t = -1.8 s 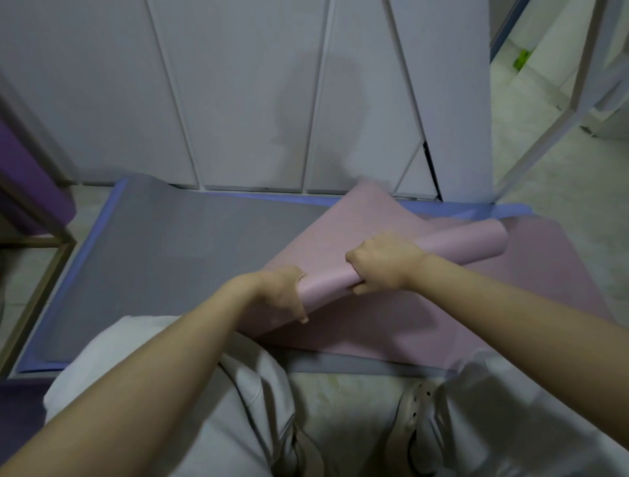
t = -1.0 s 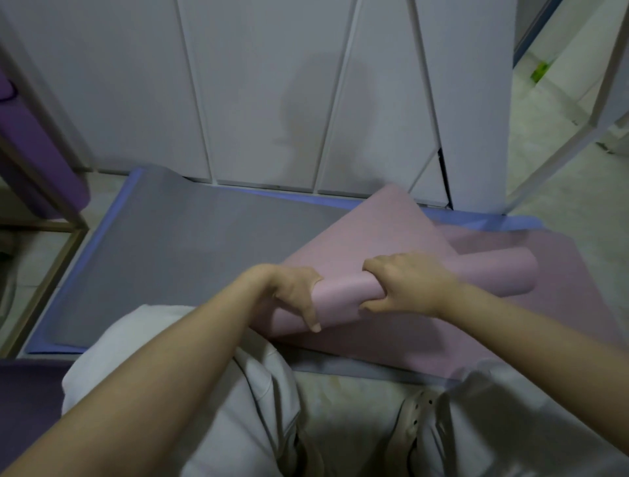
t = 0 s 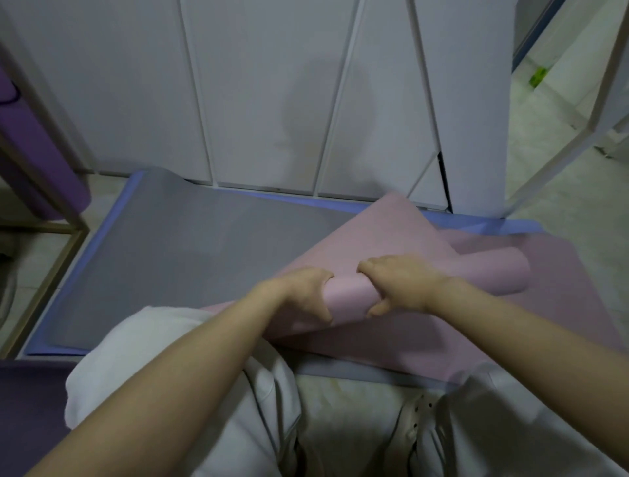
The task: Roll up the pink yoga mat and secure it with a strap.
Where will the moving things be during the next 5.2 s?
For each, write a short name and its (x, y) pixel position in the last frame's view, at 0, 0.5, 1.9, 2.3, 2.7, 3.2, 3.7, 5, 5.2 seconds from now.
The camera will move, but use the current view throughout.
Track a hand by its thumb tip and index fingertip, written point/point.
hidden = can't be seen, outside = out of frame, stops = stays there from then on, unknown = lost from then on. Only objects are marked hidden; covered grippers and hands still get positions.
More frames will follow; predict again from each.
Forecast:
pink yoga mat: (362, 290) (352, 290) (369, 295) (365, 306) (365, 297) (363, 302) (371, 302) (380, 325) (374, 322)
left hand: (332, 320)/(334, 289) (325, 302)/(329, 270) (349, 312)/(351, 275) (340, 338)/(348, 301) (344, 312)/(346, 274) (348, 329)/(349, 293) (354, 323)/(359, 272) (366, 352)/(363, 296) (365, 347)/(361, 301)
right hand: (362, 309)/(361, 273) (355, 305)/(356, 279) (378, 316)/(368, 295) (396, 353)/(380, 307) (373, 312)/(365, 286) (369, 317)/(363, 277) (369, 318)/(366, 281) (387, 352)/(383, 310) (382, 346)/(379, 311)

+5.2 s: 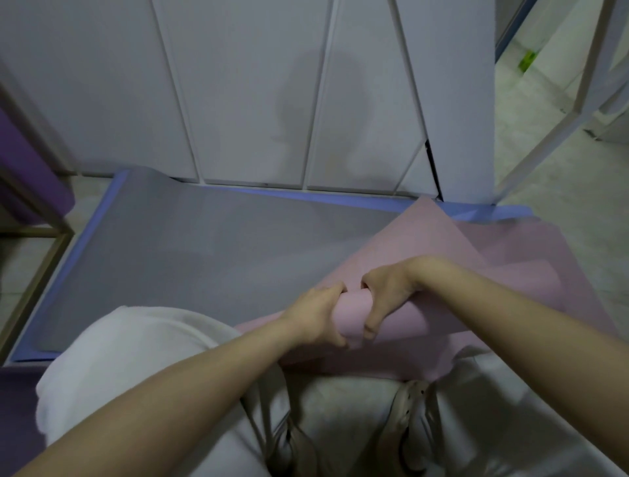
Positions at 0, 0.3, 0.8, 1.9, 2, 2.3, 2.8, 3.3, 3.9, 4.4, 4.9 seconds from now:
pink yoga mat: (359, 313) (358, 324) (365, 311) (364, 326) (365, 328) (375, 330) (374, 323) (366, 321) (397, 272) (345, 230) (348, 278)
left hand: (350, 339)/(346, 293) (333, 351)/(345, 317) (354, 339)/(351, 291) (348, 357)/(363, 303) (353, 361)/(362, 301) (368, 366)/(365, 301) (360, 350)/(365, 302) (351, 354)/(353, 303) (335, 284)/(346, 252) (300, 195)/(314, 200) (317, 288)/(316, 260)
right hand: (365, 337)/(364, 302) (371, 343)/(358, 293) (378, 335)/(373, 294) (377, 339)/(361, 298) (380, 346)/(366, 296) (385, 355)/(392, 313) (390, 342)/(371, 295) (384, 332)/(368, 284) (413, 287)/(411, 239) (371, 293)/(387, 234) (387, 327)/(381, 272)

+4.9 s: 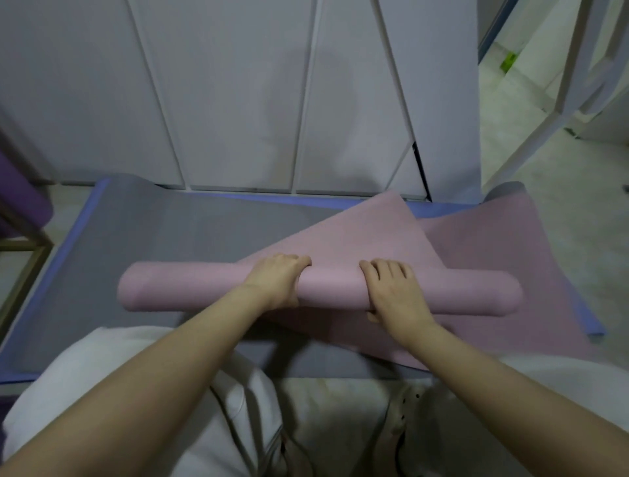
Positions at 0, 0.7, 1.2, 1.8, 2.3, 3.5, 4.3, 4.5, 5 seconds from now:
pink yoga mat: (339, 285) (351, 308) (345, 320) (344, 332) (345, 343) (351, 347) (363, 322) (361, 329) (363, 328)
left hand: (307, 297)/(306, 269) (321, 334)/(335, 276) (320, 350)/(335, 302) (323, 358)/(336, 305) (322, 367)/(340, 319) (336, 370)/(351, 318) (344, 352)/(354, 295) (342, 354)/(356, 302) (346, 361)/(356, 299)
right hand: (380, 334)/(372, 278) (366, 328)/(360, 284) (356, 350)/(349, 298) (349, 361)/(347, 309) (360, 370)/(346, 311) (382, 397)/(372, 333) (364, 348)/(374, 307) (375, 356)/(365, 302) (368, 362)/(377, 306)

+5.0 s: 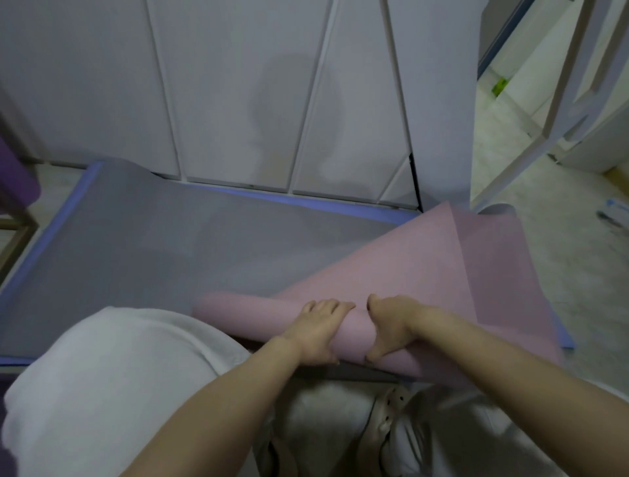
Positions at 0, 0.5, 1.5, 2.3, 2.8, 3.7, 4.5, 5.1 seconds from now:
pink yoga mat: (359, 327) (361, 329) (378, 332) (411, 356) (416, 377) (413, 367) (371, 361) (373, 367)
left hand: (340, 358)/(353, 298) (341, 353)/(354, 308) (343, 359)/(355, 295) (369, 377)/(393, 337) (361, 396)/(382, 343) (369, 370)/(390, 340) (333, 383)/(361, 349) (337, 393)/(369, 345)
right hand: (363, 359)/(373, 306) (369, 357)/(371, 308) (388, 359)/(398, 309) (438, 412)/(436, 378) (429, 413)/(436, 366) (436, 449)/(438, 384) (379, 416)/(387, 363) (384, 414)/(389, 370)

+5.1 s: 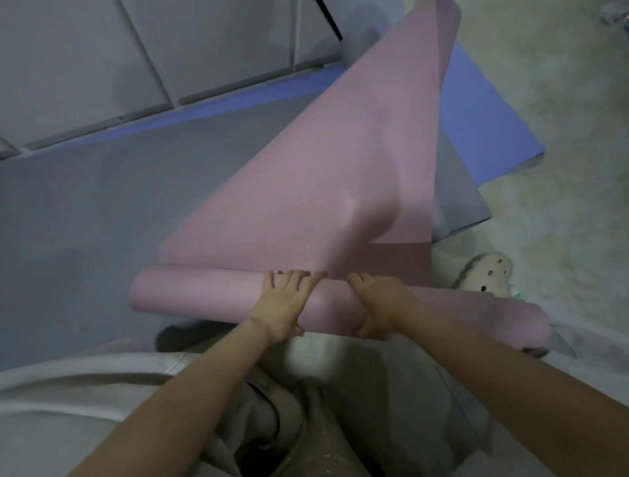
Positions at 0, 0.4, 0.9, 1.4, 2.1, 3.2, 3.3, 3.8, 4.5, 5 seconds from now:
pink yoga mat: (332, 285) (352, 293) (343, 288) (348, 253) (346, 237) (319, 184) (316, 200) (320, 251) (332, 260) (330, 259)
left hand: (304, 326)/(320, 265) (324, 334)/(339, 280) (321, 336)/(341, 281) (272, 210)/(262, 186) (285, 211)/(265, 181) (228, 146)/(231, 109) (228, 166)/(226, 133) (301, 244)/(301, 235) (316, 325)/(311, 251) (312, 297)/(321, 235)
right hand: (356, 328)/(350, 281) (370, 341)/(364, 294) (359, 342)/(354, 282) (383, 291)/(368, 245) (390, 272)/(367, 234) (378, 264)/(358, 194) (379, 275)/(357, 210) (369, 280)/(353, 230) (354, 297)/(348, 243) (370, 325)/(366, 247)

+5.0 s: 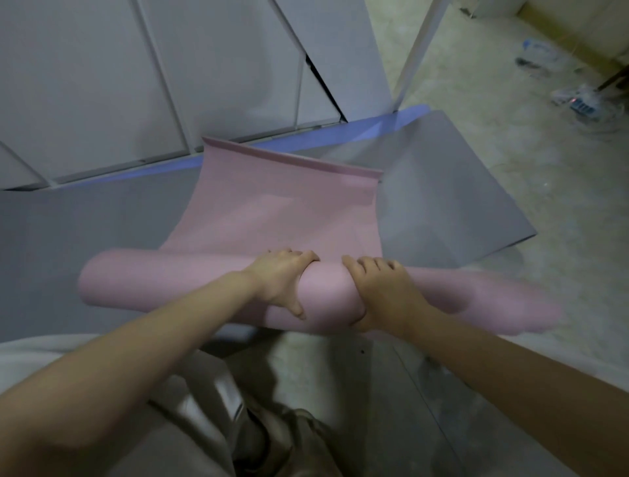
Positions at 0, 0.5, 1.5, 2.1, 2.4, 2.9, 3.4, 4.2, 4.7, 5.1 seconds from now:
pink yoga mat: (324, 280) (311, 298) (309, 307) (307, 312) (307, 317) (304, 327) (313, 333) (313, 319) (317, 320) (315, 336)
left hand: (307, 313)/(317, 260) (288, 337)/(300, 269) (292, 342)/(314, 282) (302, 346)/(314, 279) (294, 352)/(311, 292) (286, 360)/(309, 300) (295, 368)/(320, 298) (298, 342)/(321, 288) (289, 349)/(319, 287) (289, 358)/(329, 304)
right hand: (358, 339)/(356, 270) (325, 330)/(330, 283) (323, 345)/(324, 286) (315, 333)/(330, 293) (322, 357)/(319, 290) (315, 362)/(329, 305) (323, 352)/(343, 328) (324, 356)/(334, 297) (326, 348)/(347, 321) (317, 381)/(327, 310)

